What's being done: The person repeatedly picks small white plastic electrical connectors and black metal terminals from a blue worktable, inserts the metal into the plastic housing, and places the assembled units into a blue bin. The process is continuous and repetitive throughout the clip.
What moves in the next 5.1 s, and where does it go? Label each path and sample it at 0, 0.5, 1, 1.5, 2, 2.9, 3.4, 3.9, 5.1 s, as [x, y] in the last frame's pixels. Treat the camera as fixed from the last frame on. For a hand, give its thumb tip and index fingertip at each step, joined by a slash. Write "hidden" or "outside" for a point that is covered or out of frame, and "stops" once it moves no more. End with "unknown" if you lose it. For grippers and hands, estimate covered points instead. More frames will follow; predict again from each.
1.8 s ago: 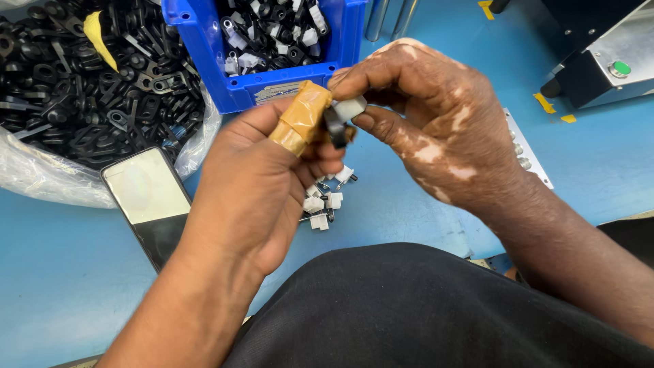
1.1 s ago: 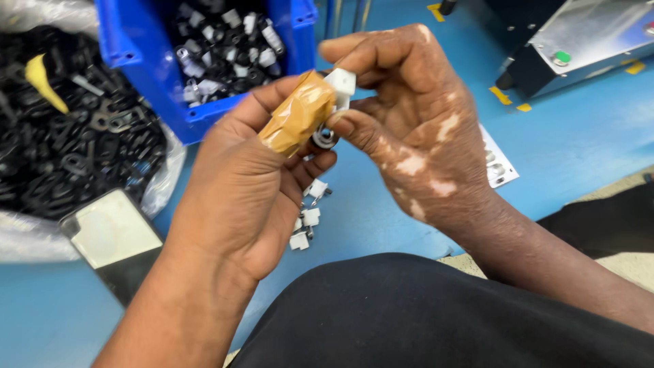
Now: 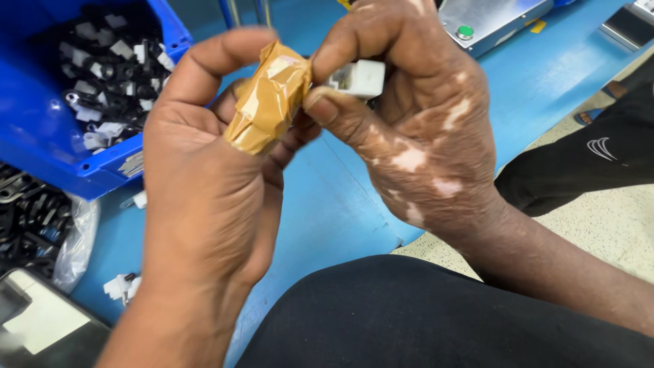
white plastic connector with metal tab: [360, 79] [266, 128] [194, 167] [174, 167] [144, 182] hidden hidden hidden hidden
black oval terminal cover: [315, 84] [221, 97] [160, 135] [156, 143] [161, 184] hidden hidden hidden hidden
white plastic connector with metal tab: [269, 212] [269, 212] [269, 212] [269, 212] [269, 212] [269, 212] [268, 211] [253, 189] [115, 248]
black oval terminal cover: hidden hidden hidden hidden hidden hidden [147, 242] [197, 234] [126, 252]
left hand: [296, 59]/[271, 11] [218, 127]/[189, 93] [130, 138]/[106, 108] [91, 147]/[139, 102] [78, 184]/[122, 161] outside [132, 238]/[130, 210] [174, 238]/[183, 211] [93, 260]/[126, 223]
right hand: [312, 105]/[329, 71] [239, 144]/[244, 108] [183, 206]/[197, 138] [152, 216]/[185, 76] [167, 228]/[148, 119] [269, 138]/[271, 111] [268, 212]/[277, 192] [252, 197]/[249, 177] [157, 243]/[114, 220]

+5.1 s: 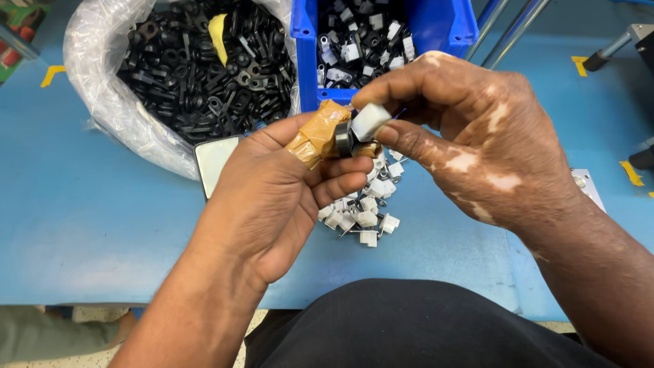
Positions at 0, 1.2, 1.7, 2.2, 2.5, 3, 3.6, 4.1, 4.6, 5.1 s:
white plastic connector with metal tab: [370, 122] [374, 25] [414, 27] [491, 24] hidden [414, 55] [436, 69] [393, 103] [376, 117] hidden
black oval terminal cover: [344, 137] [400, 42] [413, 92] [443, 79] [436, 80] [425, 73] [414, 65] [416, 89] [388, 117] hidden
left hand: [328, 129]/[353, 118] [362, 96]/[390, 34] [372, 102]/[389, 49] [441, 70]/[447, 26] [405, 83]/[408, 60] [411, 63]/[407, 43] [391, 72]/[387, 51] [396, 108]/[400, 64] [365, 159]/[369, 121] [197, 117]/[196, 95]
right hand: [380, 139]/[367, 106] [414, 76]/[438, 48] [438, 89]/[463, 35] [457, 94]/[483, 58] [459, 83]/[479, 55] [423, 88]/[448, 79] [420, 96]/[444, 74] [375, 156]/[426, 93] [358, 157]/[389, 122] [400, 166]/[409, 145]

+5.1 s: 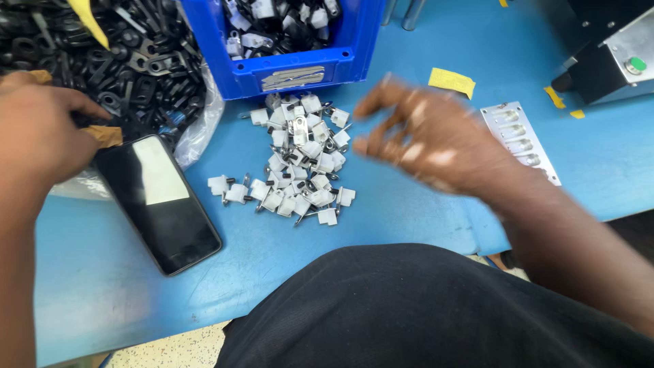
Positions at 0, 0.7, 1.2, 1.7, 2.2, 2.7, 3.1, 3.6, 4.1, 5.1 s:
white plastic connector with metal tab: [346, 196] [348, 111] [365, 117] [365, 87] [381, 107] [391, 107] [411, 78] [398, 91] [375, 70] [383, 77]
black oval terminal cover: hidden [331, 136] [344, 132] [351, 113] [349, 150] [352, 153] [363, 91] [372, 77] [346, 80] [337, 90]
left hand: [110, 133]/[100, 107] [300, 130]/[319, 121] [322, 125]/[339, 108] [322, 128]/[313, 63] [328, 129]/[325, 114] [368, 95]/[343, 60] [316, 93]/[309, 73] [341, 89]/[312, 32] [307, 109]/[300, 77] [317, 86]/[295, 53]
right hand: [365, 151]/[369, 125] [358, 131]/[347, 102] [370, 127]/[365, 101] [362, 112]/[368, 66] [379, 137]/[389, 89] [374, 137]/[405, 66] [377, 106]/[412, 40] [368, 126]/[387, 57] [366, 104]/[382, 29] [359, 102]/[365, 59]

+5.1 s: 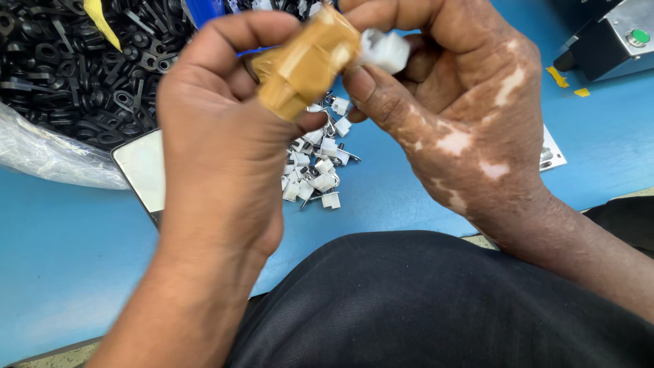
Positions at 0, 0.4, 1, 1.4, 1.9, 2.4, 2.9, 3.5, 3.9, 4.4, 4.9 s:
white plastic connector with metal tab: [383, 51] [362, 57] [382, 85] [382, 77] [315, 85] hidden hidden hidden hidden hidden hidden
black oval terminal cover: [336, 71] [332, 75] [368, 57] [363, 67] [322, 101] hidden hidden hidden hidden hidden hidden
white plastic connector with metal tab: [341, 155] [341, 155] [341, 155] [341, 155] [341, 155] [341, 155] [350, 156] [364, 75] [359, 96] [367, 26] [363, 40]
black oval terminal cover: hidden hidden hidden hidden hidden hidden [116, 64] [322, 116] [322, 96] [350, 58] [340, 103]
left hand: [315, 69]/[292, 36] [312, 48]/[290, 4] [337, 68]/outside [341, 110]/[331, 32] [261, 90]/[300, 78] [140, 119]/[113, 109] [122, 73]/[102, 54] [294, 102]/[320, 112] [309, 113]/[336, 107] [343, 76]/[328, 24] [347, 33]/outside
right hand: [360, 83]/[365, 37] [352, 93]/[358, 34] [346, 140]/[405, 65] [349, 125]/[403, 46] [347, 121]/[340, 80] [386, 31]/outside [361, 165]/[350, 140] [361, 105]/[370, 59] [366, 102]/[354, 71] [375, 52]/[381, 18] [358, 88]/[369, 27]

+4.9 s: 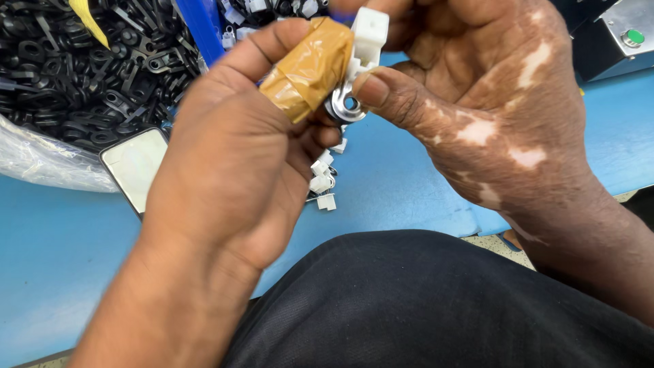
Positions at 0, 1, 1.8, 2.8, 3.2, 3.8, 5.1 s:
white plastic connector with metal tab: [368, 39] [405, 61] [385, 98] hidden hidden hidden hidden
black oval terminal cover: [341, 104] hidden [376, 66] hidden hidden hidden hidden
white plastic connector with metal tab: [340, 146] [340, 146] [340, 146] [340, 146] [342, 138] [373, 89] [401, 57]
black oval terminal cover: hidden hidden hidden hidden [168, 66] [335, 112] [360, 118]
left hand: [349, 31]/outside [335, 84]/[310, 52] [354, 83]/[353, 7] [156, 94]/[142, 74] [150, 65]/[128, 44] [308, 113]/[330, 107] [356, 69]/[346, 32]
right hand: [361, 89]/[373, 25] [362, 82]/[367, 71] [349, 158]/[395, 70] [383, 54]/[386, 8] [345, 158]/[338, 125] [368, 112]/[371, 75] [386, 107]/[415, 47]

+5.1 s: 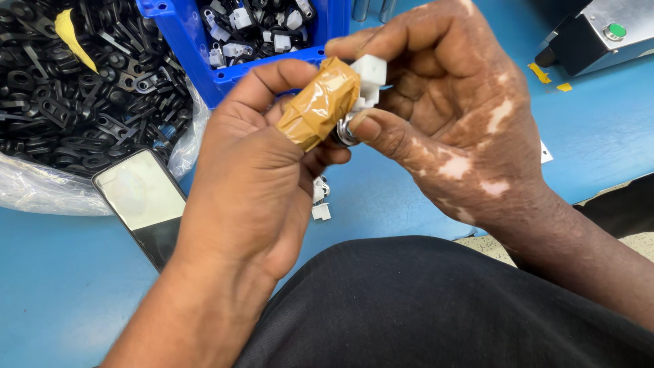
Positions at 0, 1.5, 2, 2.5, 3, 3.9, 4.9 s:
white plastic connector with metal tab: [368, 80] [384, 73] [377, 67] [334, 94] [337, 113] hidden hidden
black oval terminal cover: [343, 131] [335, 70] [323, 60] [318, 37] [333, 84] hidden hidden
white plastic connector with metal tab: [326, 147] [326, 147] [326, 147] [326, 147] [326, 147] [326, 147] [333, 117]
left hand: [336, 84]/[325, 50] [297, 94]/[287, 48] [299, 77]/[280, 30] [294, 99]/[270, 33] [300, 106]/[298, 37] [142, 123]/[145, 96] [286, 152]/[295, 119]
right hand: [366, 120]/[389, 62] [362, 80]/[386, 45] [345, 70]/[355, 65] [313, 126]/[337, 47] [327, 165]/[372, 79] [345, 160]/[347, 127] [340, 141]/[334, 104]

